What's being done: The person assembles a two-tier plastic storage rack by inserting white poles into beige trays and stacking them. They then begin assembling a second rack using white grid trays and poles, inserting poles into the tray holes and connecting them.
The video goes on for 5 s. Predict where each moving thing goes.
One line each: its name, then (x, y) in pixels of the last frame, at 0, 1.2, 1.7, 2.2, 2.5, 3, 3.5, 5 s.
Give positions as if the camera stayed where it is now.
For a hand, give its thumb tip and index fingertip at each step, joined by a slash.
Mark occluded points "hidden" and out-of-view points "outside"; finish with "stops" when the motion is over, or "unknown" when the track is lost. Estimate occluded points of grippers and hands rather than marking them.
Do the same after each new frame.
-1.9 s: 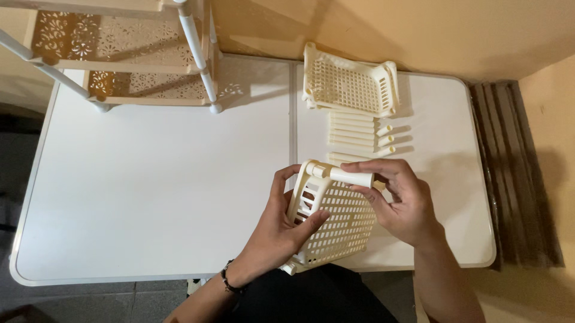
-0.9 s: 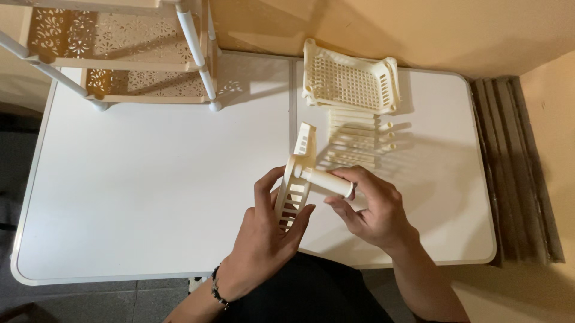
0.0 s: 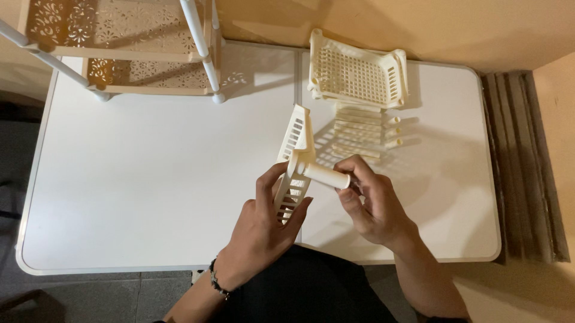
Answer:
white plastic grid tray: (293, 170) (282, 178) (273, 145) (262, 140) (259, 149) (260, 154) (266, 155) (275, 165)
short white plastic leg: (327, 176) (258, 149) (250, 74) (261, 64) (262, 78) (263, 91) (271, 92) (290, 91)
short white plastic leg: (393, 144) (393, 144) (393, 144) (393, 144) (393, 144) (393, 144) (399, 142) (309, 151)
left hand: (305, 205)/(281, 167) (265, 187)/(226, 140) (203, 152)/(212, 123) (255, 165)/(219, 139) (243, 159)/(210, 141) (239, 167)/(209, 145) (253, 169)/(224, 147) (285, 184)/(268, 148)
right hand: (341, 187)/(337, 190) (369, 143)/(351, 137) (327, 155)/(311, 156) (299, 173)/(274, 183) (302, 187)/(284, 196) (382, 150)/(400, 143) (400, 143)/(398, 135) (321, 157)/(318, 143)

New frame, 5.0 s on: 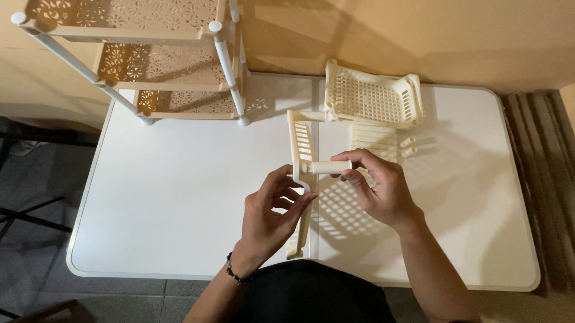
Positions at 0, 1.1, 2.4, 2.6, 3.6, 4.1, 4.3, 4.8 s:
white plastic grid tray: (301, 179) (309, 171) (319, 126) (309, 120) (283, 153) (292, 152) (294, 153) (295, 156)
short white plastic leg: (312, 116) (334, 113) hidden hidden hidden (319, 143) (320, 143) hidden
short white plastic leg: (331, 167) (336, 168) (336, 41) (321, 41) (286, 90) (301, 96) (303, 97) (298, 95)
short white plastic leg: (408, 152) (408, 152) (408, 152) (408, 152) (408, 152) (408, 152) (408, 152) (425, 158)
left hand: (310, 196)/(295, 165) (318, 196)/(305, 162) (319, 232)/(288, 169) (318, 213)/(292, 178) (283, 167)/(270, 143) (282, 173)/(268, 154) (283, 174)/(269, 156) (294, 176)/(284, 153)
right hand: (341, 171)/(339, 159) (352, 177)/(351, 174) (339, 139)/(318, 137) (328, 137)/(309, 134) (306, 168)/(283, 176) (369, 158)/(368, 167) (397, 152)/(415, 152) (427, 156)/(428, 149)

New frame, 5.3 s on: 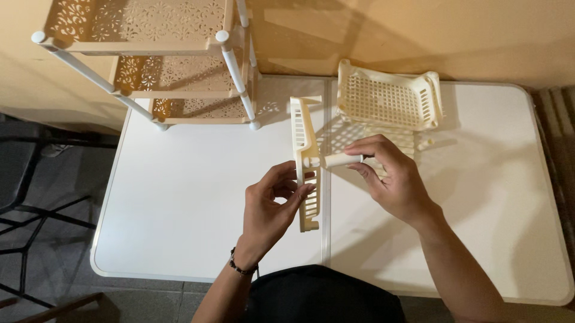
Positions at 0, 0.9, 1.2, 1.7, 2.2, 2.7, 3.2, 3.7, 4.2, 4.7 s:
white plastic grid tray: (305, 161) (306, 159) (308, 159) (309, 159) (309, 160) (307, 161) (304, 169) (305, 155) (308, 150) (301, 163)
short white plastic leg: (311, 100) (315, 101) (319, 101) (320, 100) (319, 101) (315, 102) (316, 115) (322, 130) (328, 143) (333, 154)
short white plastic leg: (342, 160) (332, 163) (332, 169) (334, 170) (329, 169) (329, 169) (326, 137) (324, 109) (339, 114) (321, 124)
left hand: (309, 187)/(301, 164) (308, 189)/(303, 165) (310, 191)/(304, 166) (308, 193)/(304, 168) (310, 193)/(304, 168) (310, 194)/(304, 164) (304, 165)/(284, 140) (311, 211)/(294, 161) (285, 190)/(277, 188) (280, 199)/(269, 198)
right hand: (352, 167)/(352, 152) (345, 174)/(344, 161) (345, 171)/(345, 173) (348, 174)/(348, 176) (342, 165)/(345, 181) (346, 159)/(350, 185) (309, 236)/(319, 166) (299, 210)/(315, 150) (319, 197)/(328, 154) (397, 151)/(412, 144)

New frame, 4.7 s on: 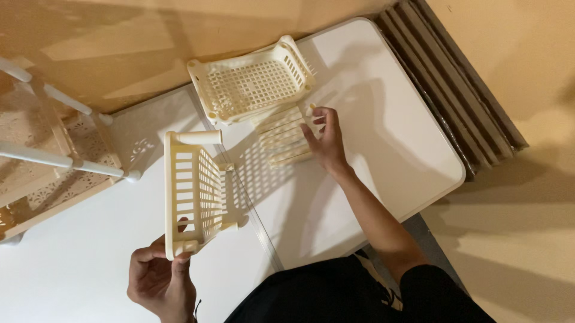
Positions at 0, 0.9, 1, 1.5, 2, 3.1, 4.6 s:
white plastic grid tray: (193, 193) (197, 178) (195, 179) (193, 188) (186, 196) (173, 202) (177, 209)
short white plastic leg: (199, 137) (207, 124) (206, 125) (195, 127) (186, 132) (185, 134) hidden
short white plastic leg: (312, 110) (314, 122) (302, 133) (246, 210) (237, 223) (239, 228) hidden
left hand: (182, 247)/(171, 249) (184, 232)/(183, 227) (186, 233)/(184, 226) (207, 239)/(201, 229) (211, 244)/(202, 237) (216, 252)/(199, 243) (245, 263)/(229, 257)
right hand: (302, 126)/(314, 113) (324, 122)/(308, 114) (311, 137)/(290, 124) (260, 217)/(248, 204) (251, 228)/(243, 211) (250, 234)/(251, 223) (244, 223)/(233, 183)

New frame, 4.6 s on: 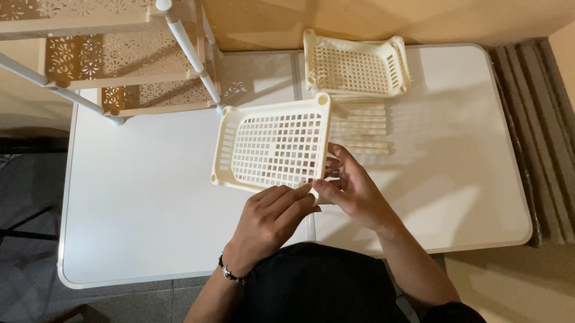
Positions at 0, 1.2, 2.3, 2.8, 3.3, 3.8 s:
white plastic grid tray: (274, 148) (277, 189) (279, 195) (281, 195) (276, 195) (256, 174)
short white plastic leg: hidden hidden hidden hidden (209, 182) (201, 191)
short white plastic leg: hidden hidden hidden hidden (305, 138) (263, 109)
long white plastic pole: (367, 151) (367, 151) (375, 156) (348, 159) (348, 147) (354, 149)
left hand: (314, 211)/(307, 200) (221, 180)/(221, 177) (224, 187)/(223, 186) (230, 190)/(217, 174) (244, 207)/(216, 163) (249, 207)/(196, 168)
right hand: (323, 179)/(318, 146) (341, 185)/(330, 177) (373, 163)/(365, 160) (334, 179)/(337, 163) (345, 162)/(341, 149) (361, 156)/(348, 149)

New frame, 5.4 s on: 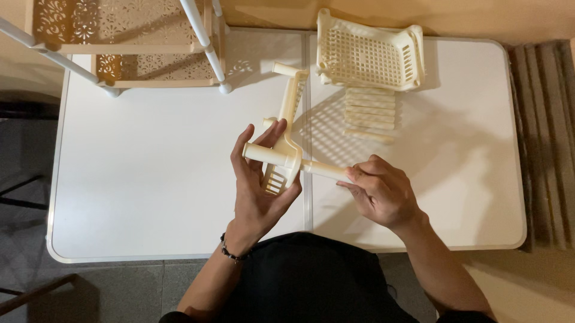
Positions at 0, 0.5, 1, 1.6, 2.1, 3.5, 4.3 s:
white plastic grid tray: (287, 135) (287, 132) (285, 132) (285, 131) (287, 130) (285, 128) (286, 109)
short white plastic leg: (265, 155) (275, 156) (269, 154) (269, 155) (274, 155) (267, 150) (268, 54)
long white plastic pole: (334, 172) (341, 181) (335, 178) (334, 183) (332, 180) (327, 172) (326, 56)
left hand: (300, 178)/(255, 126) (307, 185)/(268, 128) (304, 182)/(261, 123) (302, 183)/(261, 126) (304, 182)/(266, 125) (301, 170)/(257, 117) (278, 170)/(277, 151)
right hand: (342, 181)/(351, 174) (348, 185)/(346, 187) (342, 190)/(332, 175) (339, 193)/(325, 187) (330, 192)/(332, 182) (327, 172)/(320, 186) (331, 52)/(331, 58)

